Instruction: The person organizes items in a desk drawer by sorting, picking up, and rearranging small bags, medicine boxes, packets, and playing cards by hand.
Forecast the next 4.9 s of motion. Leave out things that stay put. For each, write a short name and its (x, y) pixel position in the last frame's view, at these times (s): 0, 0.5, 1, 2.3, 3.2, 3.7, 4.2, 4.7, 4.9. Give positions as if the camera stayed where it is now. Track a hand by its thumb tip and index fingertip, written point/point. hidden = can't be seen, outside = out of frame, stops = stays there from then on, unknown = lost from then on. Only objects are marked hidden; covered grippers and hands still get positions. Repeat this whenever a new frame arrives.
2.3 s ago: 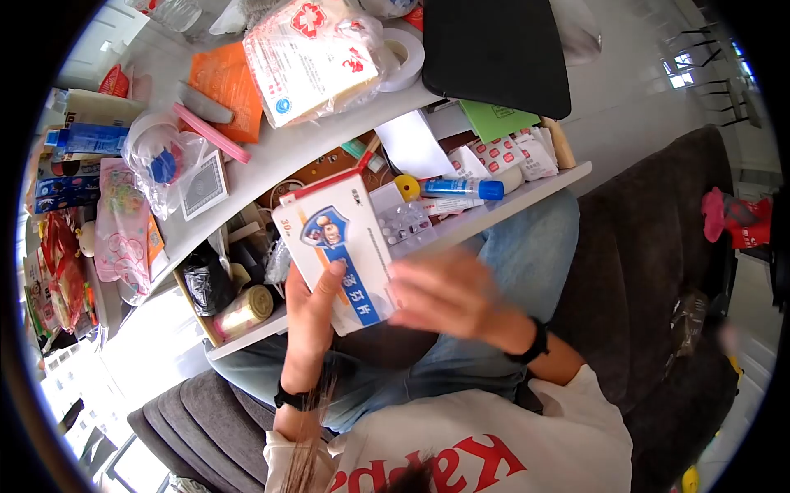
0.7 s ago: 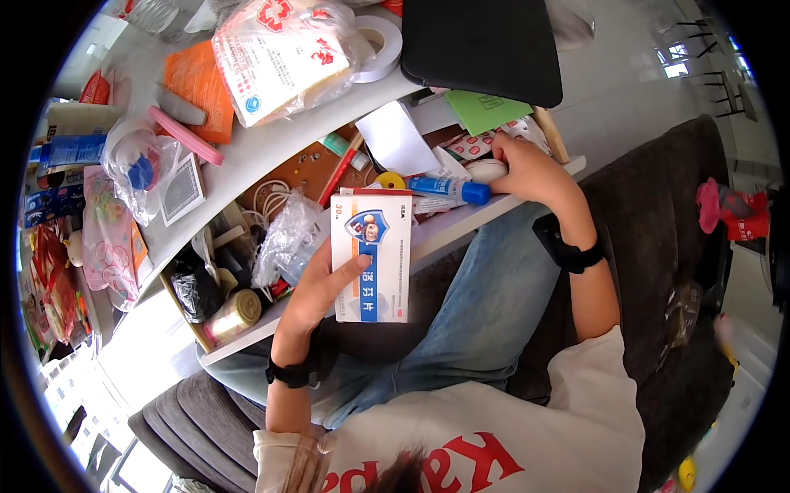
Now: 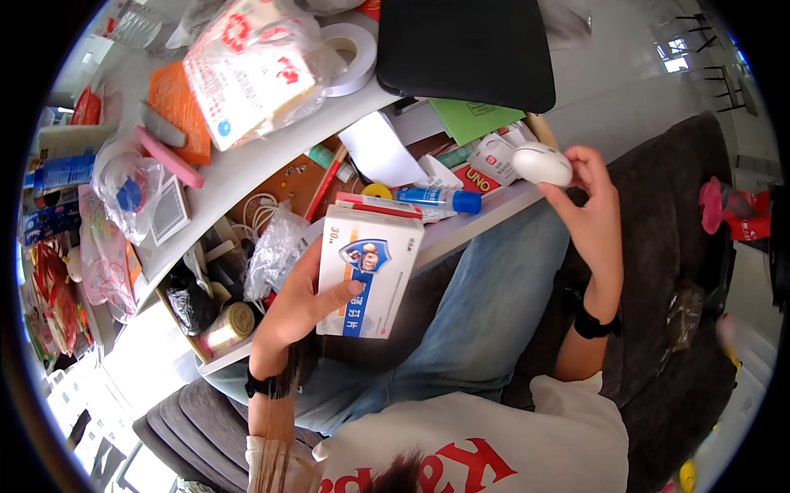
white and blue medicine boxes: (369, 267) (455, 261) (407, 298) (402, 312) (424, 277) (433, 270) (432, 266) (420, 261) (428, 259)
white computer mouse: (542, 164) (502, 149) (492, 156) (460, 182) stops
stack of white and red sachets: (500, 152) (500, 152) (500, 152) (500, 152) (530, 147) (493, 147) (485, 147) stops
blue glue stick: (439, 198) (444, 189) (393, 207) (374, 220) (399, 209) (413, 206) (404, 212) (384, 224) (387, 226)
left hand: (365, 285)/(354, 238) (466, 249)/(465, 216) (395, 302)/(402, 261) (374, 330)/(381, 278) (420, 303)/(419, 244) (442, 291)/(432, 240) (437, 298)/(432, 243) (419, 307)/(403, 252) (424, 308)/(411, 251)
right hand: (543, 184)/(563, 156) (509, 163)/(524, 139) (501, 169)/(513, 144) (415, 244)/(420, 229) (549, 155)/(552, 137) (507, 165)/(510, 148) (512, 154)/(518, 128) (496, 159)/(513, 121) (494, 165)/(505, 130)

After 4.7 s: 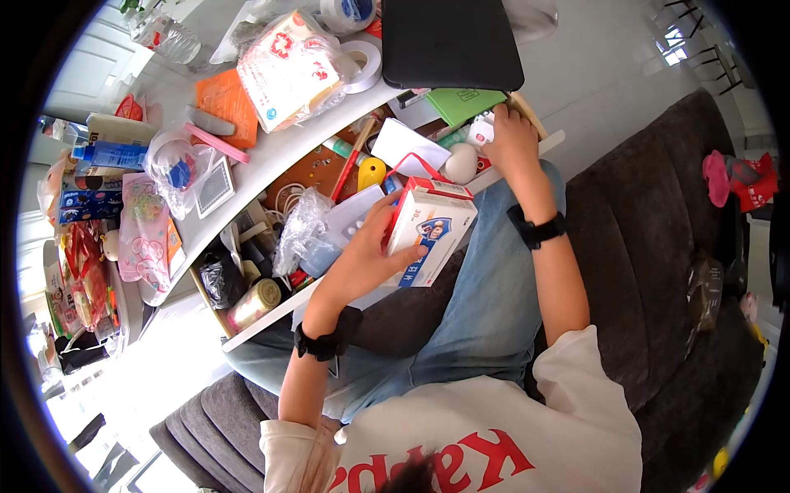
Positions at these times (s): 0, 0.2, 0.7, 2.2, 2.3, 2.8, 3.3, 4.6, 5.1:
white and blue medicine boxes: (431, 232) (438, 231) (439, 229) (366, 178) stops
stack of white and red sachets: (483, 129) (478, 131) (501, 121) (399, 215) (393, 220) (345, 220) (348, 226) (354, 230) (334, 263)
white cotton wad: hidden hidden hidden (494, 134) (494, 134) (494, 134) hidden (525, 139) (506, 109)
blue glue stick: (394, 186) (397, 187) (396, 186) hidden (432, 180) stops
left hand: (425, 251)/(411, 211) (430, 253)/(417, 208) (434, 252)/(418, 201) (408, 245)/(360, 188) (400, 246)/(354, 190) (371, 230)/(329, 190) (358, 228)/(338, 195) (372, 237)/(344, 201) (333, 290)/(315, 242)
right hand: (490, 141)/(498, 107) (486, 144)/(490, 112) (506, 131)/(515, 103) (380, 247)/(400, 159) (382, 245)/(399, 162) (362, 239)/(367, 168) (509, 141)/(485, 133) (551, 113)/(516, 96) (514, 91)/(488, 76)

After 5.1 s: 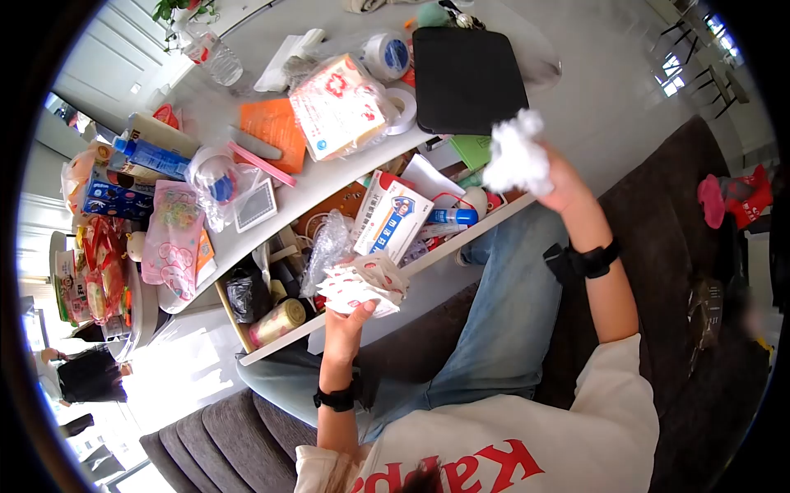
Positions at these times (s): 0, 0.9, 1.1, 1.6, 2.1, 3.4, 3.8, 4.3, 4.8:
stack of white and red sachets: (364, 286) (392, 230) (389, 234) (387, 235) (386, 236) (383, 236) (339, 260) (285, 301) (324, 270)
white cotton wad: (518, 154) (437, 67) stops
left hand: (372, 303)/(352, 263) (400, 239)/(377, 215) (397, 239)/(374, 221) (394, 242)/(375, 224) (395, 246)/(379, 223) (396, 246)/(384, 223) (346, 273)/(332, 243) (274, 315)/(282, 287) (339, 290)/(311, 247)
right hand: (526, 139)/(505, 126) (508, 178)/(504, 175) (500, 182)/(496, 180) (512, 187)/(514, 182) (496, 163)/(490, 155) (499, 167)/(496, 165) (509, 174)/(507, 170) (341, 217)/(344, 215) (354, 247)/(346, 232)

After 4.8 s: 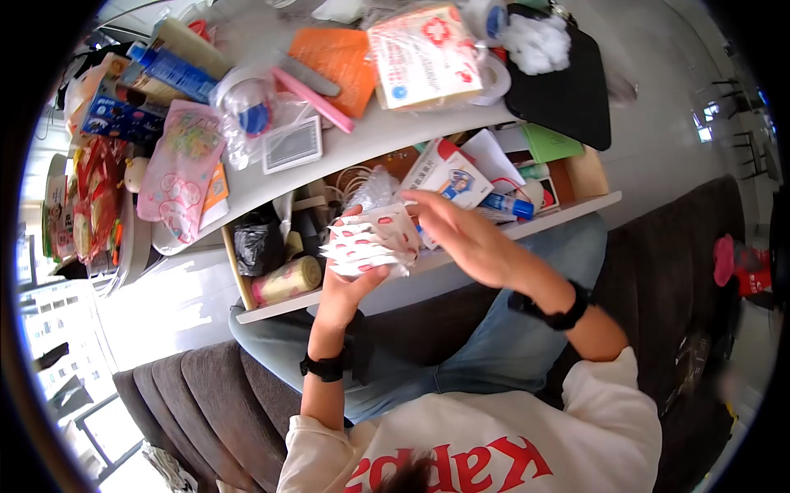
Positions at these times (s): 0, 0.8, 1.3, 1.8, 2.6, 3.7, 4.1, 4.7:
stack of white and red sachets: (372, 239) (500, 225) (494, 230) (527, 221) (578, 181) (545, 203) (566, 209) (568, 185)
left hand: (390, 268)/(357, 208) (499, 253)/(472, 185) (507, 252)/(463, 184) (524, 240)/(517, 186) (551, 144)/(568, 161) (525, 168)/(544, 171) (555, 183)/(576, 191) (551, 206)/(545, 188)
right hand: (423, 223)/(408, 200) (516, 207)/(516, 181) (510, 223)/(504, 201) (538, 238)/(546, 195) (587, 192)/(597, 163) (538, 222)/(560, 169) (561, 225)/(573, 183) (583, 187)/(569, 169)

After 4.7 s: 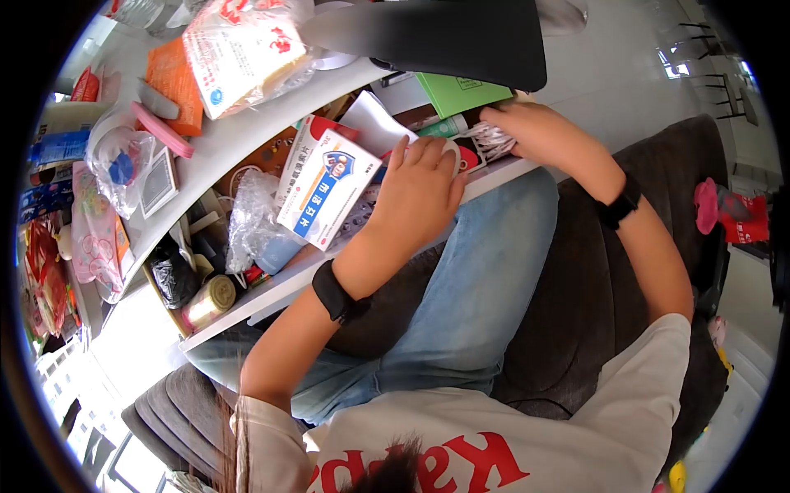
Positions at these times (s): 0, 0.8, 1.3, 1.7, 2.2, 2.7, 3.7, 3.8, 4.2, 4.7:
stack of white and red sachets: (492, 139) (485, 133) (476, 123) (482, 127) (485, 124) (492, 118) (489, 129) (490, 129) (495, 133) (504, 128)
left hand: (461, 177)/(452, 151) (485, 161)/(469, 144) (478, 159)/(454, 144) (462, 163)/(453, 117) (471, 161)/(463, 107) (469, 142)/(464, 115) (460, 152)/(467, 131) (462, 153)/(471, 128) (467, 146)/(486, 115) (473, 146)/(498, 100)
right hand: (515, 139)/(492, 119) (502, 139)/(487, 120) (491, 127)/(487, 120) (498, 124)/(488, 111) (500, 114)/(489, 104) (517, 147)/(503, 152) (504, 114)/(496, 107) (504, 112)/(497, 105) (503, 113)/(499, 109) (530, 144)/(522, 150)

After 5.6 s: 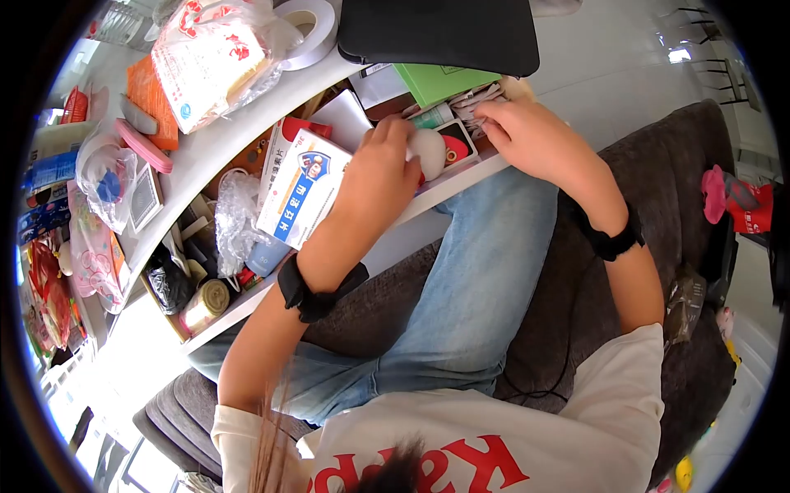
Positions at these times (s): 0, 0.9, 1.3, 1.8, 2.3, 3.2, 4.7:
single white and red sachet: hidden (418, 152) (507, 134) (517, 99) (494, 115) hidden hidden
left hand: (414, 155)/(412, 137) (383, 215)/(386, 183) (460, 227)/(470, 165) (524, 170)/(506, 130) (500, 178)/(476, 146) (471, 188)/(458, 151) (435, 150)/(411, 115)
right hand: (489, 120)/(479, 112) (464, 163)/(441, 126) (537, 139)/(519, 114) (550, 105)/(533, 86) (524, 109)/(521, 107) (482, 120)/(486, 120) (483, 136)/(474, 136)

